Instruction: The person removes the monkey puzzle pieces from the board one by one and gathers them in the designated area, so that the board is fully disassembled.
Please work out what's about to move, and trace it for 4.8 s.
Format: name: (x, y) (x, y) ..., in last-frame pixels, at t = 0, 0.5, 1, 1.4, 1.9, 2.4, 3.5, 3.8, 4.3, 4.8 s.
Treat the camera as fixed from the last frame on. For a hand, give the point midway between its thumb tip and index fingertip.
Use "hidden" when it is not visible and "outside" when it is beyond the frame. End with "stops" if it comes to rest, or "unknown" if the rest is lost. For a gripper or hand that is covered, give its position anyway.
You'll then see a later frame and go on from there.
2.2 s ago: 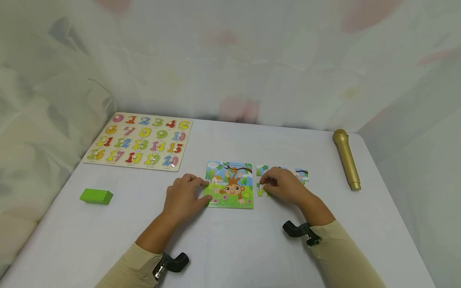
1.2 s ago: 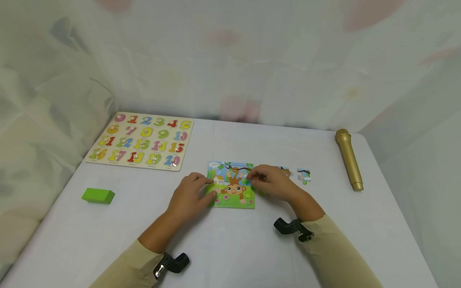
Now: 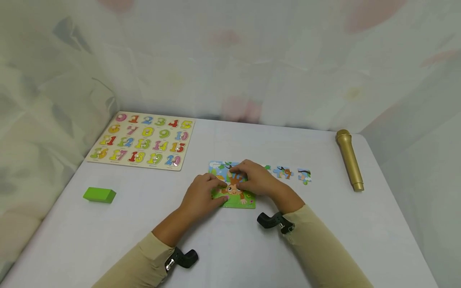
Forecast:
jigsaw piece with monkey's face and body: (232, 185) (232, 184) (232, 184) (232, 185) (232, 183) (231, 182) (252, 185) (264, 189) (282, 191) (286, 192)
right hand: (228, 179) (228, 180) (230, 179) (230, 180) (231, 179) (228, 178) (249, 175) (261, 178) (279, 181) (283, 182)

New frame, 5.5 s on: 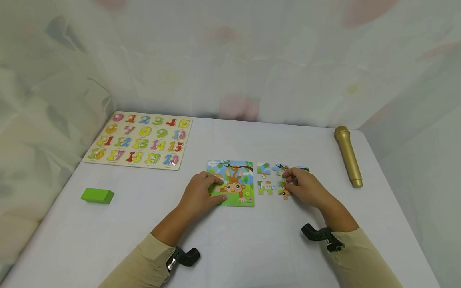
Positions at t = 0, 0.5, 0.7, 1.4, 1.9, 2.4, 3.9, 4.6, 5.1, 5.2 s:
jigsaw piece with monkey's ear and tree: (244, 183) (244, 183) (244, 183) (244, 183) (244, 183) (244, 182) (254, 186) (288, 190) (303, 192) (305, 191)
left hand: (219, 191) (220, 191) (220, 192) (224, 191) (229, 187) stops
right hand: (280, 182) (280, 182) (281, 181) (262, 176) (242, 177) (237, 182) (250, 181) (283, 185) (300, 189) (302, 189)

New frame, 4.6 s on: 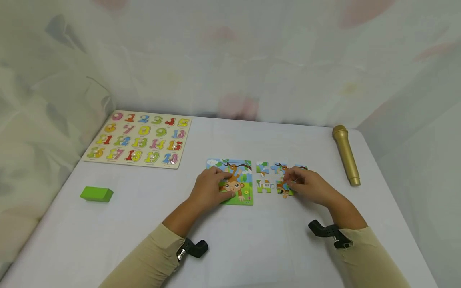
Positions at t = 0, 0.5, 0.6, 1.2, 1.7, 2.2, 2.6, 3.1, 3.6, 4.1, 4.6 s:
jigsaw piece with monkey's ear and tree: (286, 188) (302, 190) stops
left hand: (228, 185) (228, 186) (228, 186) (228, 185) (225, 187) (212, 189) (205, 192) stops
right hand: (282, 183) (298, 187) (300, 187) (301, 189) (296, 185) (265, 180) (234, 184) (215, 185) (214, 189) (215, 187) (210, 188)

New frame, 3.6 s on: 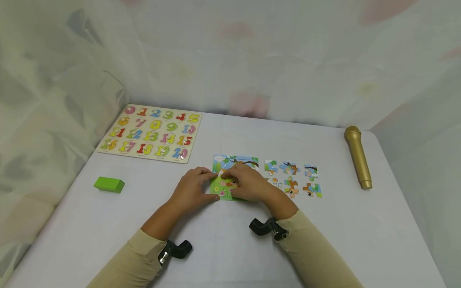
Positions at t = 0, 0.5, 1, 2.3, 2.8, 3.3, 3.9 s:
green corner jigsaw piece with flowers: (221, 190) (221, 187) (219, 188) (261, 199) (274, 205) (276, 207) (275, 209)
left hand: (213, 187) (213, 187) (212, 187) (212, 187) (212, 187) (212, 187) (223, 187)
right hand: (222, 185) (223, 183) (218, 184) (260, 193) (273, 199) (274, 202) (259, 191)

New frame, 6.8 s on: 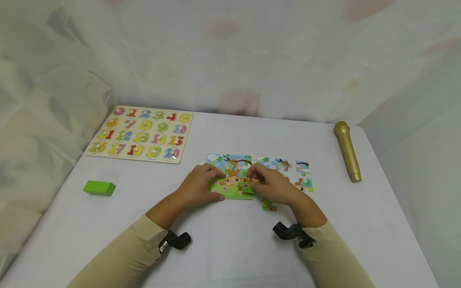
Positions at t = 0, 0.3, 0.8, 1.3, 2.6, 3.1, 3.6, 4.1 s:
green jigsaw piece with monkey's chin: (246, 188) (261, 192) (283, 200) (287, 205) stops
left hand: (219, 188) (220, 188) (219, 188) (219, 188) (229, 188) (233, 189) stops
right hand: (244, 181) (257, 186) (281, 195) (286, 201) (260, 182) (241, 183) stops

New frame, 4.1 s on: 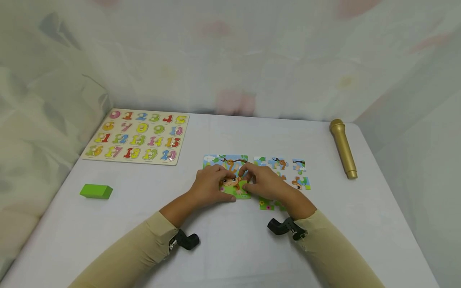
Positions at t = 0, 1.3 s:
green corner jigsaw piece with monkey's hand: (241, 187) (295, 196)
right hand: (236, 182) (294, 189)

